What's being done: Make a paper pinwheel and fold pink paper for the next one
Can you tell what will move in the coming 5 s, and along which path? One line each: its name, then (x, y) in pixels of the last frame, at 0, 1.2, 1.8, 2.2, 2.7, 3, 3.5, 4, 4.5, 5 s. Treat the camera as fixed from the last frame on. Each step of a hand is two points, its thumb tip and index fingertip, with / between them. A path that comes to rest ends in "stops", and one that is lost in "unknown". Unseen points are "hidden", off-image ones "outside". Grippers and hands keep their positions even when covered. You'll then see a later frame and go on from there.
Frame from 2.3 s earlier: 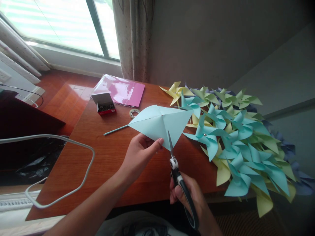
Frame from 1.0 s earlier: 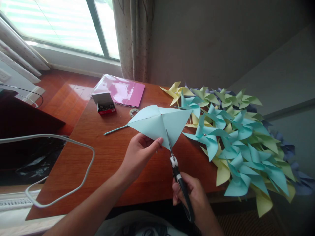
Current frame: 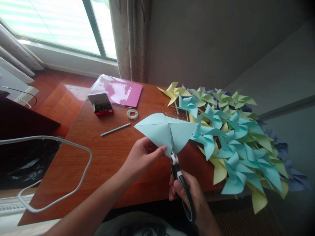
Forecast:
light blue paper square: (167, 130) (166, 127) (168, 128) (157, 129) (150, 122) (153, 125) (155, 129) (157, 130) (163, 158) (162, 156)
black and white scissors: (175, 161) (174, 159) (175, 160) (176, 167) (181, 148) stops
left hand: (171, 148)/(167, 149) (170, 148)/(167, 150) (170, 148)/(169, 148) (159, 138)/(157, 140) (152, 135)/(149, 138) (154, 139)/(152, 143) (157, 142)/(154, 145) (161, 143)/(157, 145) (156, 180)/(158, 170) (136, 165)/(126, 175)
right hand: (172, 180)/(172, 187) (171, 177)/(171, 186) (173, 179)/(170, 186) (175, 189)/(173, 192) (183, 164)/(186, 163) (186, 160)/(189, 154) (185, 163)/(190, 155) (182, 162)/(181, 152) (191, 147)/(186, 138) (180, 151)/(179, 141)

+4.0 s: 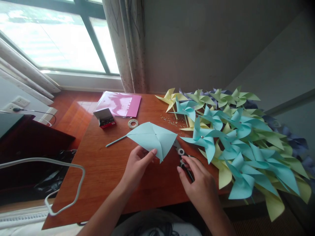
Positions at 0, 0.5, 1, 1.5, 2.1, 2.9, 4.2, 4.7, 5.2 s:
light blue paper square: (155, 138) (162, 164) (162, 162) (162, 173) (157, 180) (159, 183) (159, 186) (159, 185) (156, 185)
left hand: (159, 149)/(156, 152) (156, 185)/(158, 176) (137, 172)/(129, 181) (164, 149)/(163, 141) (165, 153)/(165, 154) (167, 154)/(166, 157) (169, 156)/(167, 158) stops
right hand: (181, 167)/(181, 156) (188, 151)/(184, 143) (178, 156)/(178, 146) (176, 162)/(175, 153) (169, 151)/(167, 146) (171, 156)/(166, 156) (171, 155)/(169, 157) stops

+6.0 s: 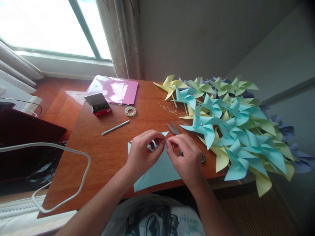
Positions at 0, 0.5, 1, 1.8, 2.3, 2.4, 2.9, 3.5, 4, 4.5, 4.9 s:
light blue paper square: (157, 168) (161, 168) (156, 167) (160, 165) (162, 165) (163, 165) (163, 166) (161, 166) stops
black and white scissors: (179, 137) (179, 137) (179, 137) (179, 137) (179, 137) (179, 137) (179, 137) (179, 137) (180, 140) (179, 144) (178, 145)
left hand: (163, 141)/(165, 145) (167, 141)/(167, 144) (165, 140)/(164, 142) (166, 139)/(167, 142) (169, 142)/(169, 143) (170, 142)/(169, 143) (170, 143)/(169, 143) (168, 142)/(167, 143) (167, 139)/(164, 140) (168, 141)/(166, 142) (166, 142)/(167, 142)
right hand: (171, 142)/(167, 145) (172, 140)/(169, 141) (170, 145)/(166, 142) (171, 142)/(167, 141) (170, 140)/(168, 142) (171, 140)/(168, 142) (171, 140)/(169, 142) (182, 141)/(181, 136) (186, 157)/(189, 147) (180, 164)/(182, 142) (185, 159)/(183, 141)

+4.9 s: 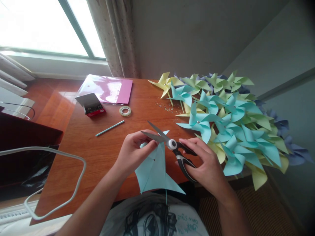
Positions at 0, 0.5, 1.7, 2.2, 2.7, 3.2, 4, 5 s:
light blue paper square: (155, 166) (154, 166) (155, 166) (154, 166) (154, 166) (154, 166) (152, 163) (151, 158)
black and white scissors: (172, 144) (174, 145) (173, 146) (173, 145) (173, 145) (174, 145) (178, 133) (171, 136)
left hand: (161, 142)/(162, 142) (161, 141)/(163, 141) (161, 143)/(162, 141) (160, 142)/(162, 140) (158, 143)/(161, 141) (158, 144)/(162, 141) (161, 138)/(159, 136) (159, 137)/(153, 140)
right hand: (181, 158)/(178, 140) (181, 159)/(180, 140) (180, 161)/(180, 141) (180, 162)/(180, 140) (180, 162)/(181, 140) (182, 161)/(181, 140) (177, 150)/(180, 136) (176, 151)/(178, 136)

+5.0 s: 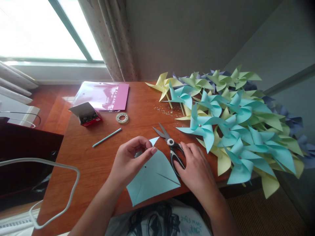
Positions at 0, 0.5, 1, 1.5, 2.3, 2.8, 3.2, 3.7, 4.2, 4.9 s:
light blue paper square: (149, 174) (150, 179) (153, 182) (152, 183) (156, 169) (161, 154) (161, 152) (153, 157) (148, 162) (145, 175)
black and white scissors: (171, 143) (166, 156) stops
left hand: (157, 149)/(150, 152) (163, 154)/(155, 152) (161, 152)/(157, 152) (160, 152)/(157, 152) (138, 140)/(140, 142) (137, 140)/(138, 138) (140, 139)/(140, 135) (139, 135)/(136, 130) (145, 141)/(144, 141) (154, 147)/(155, 148)
right hand: (177, 159)/(179, 143) (167, 156)/(162, 152) (168, 160)/(164, 158) (168, 161)/(164, 159) (175, 152)/(172, 151) (184, 149)/(185, 145) (184, 151)/(185, 148) (176, 156)/(175, 152) (184, 151)/(183, 147) (154, 142)/(151, 144)

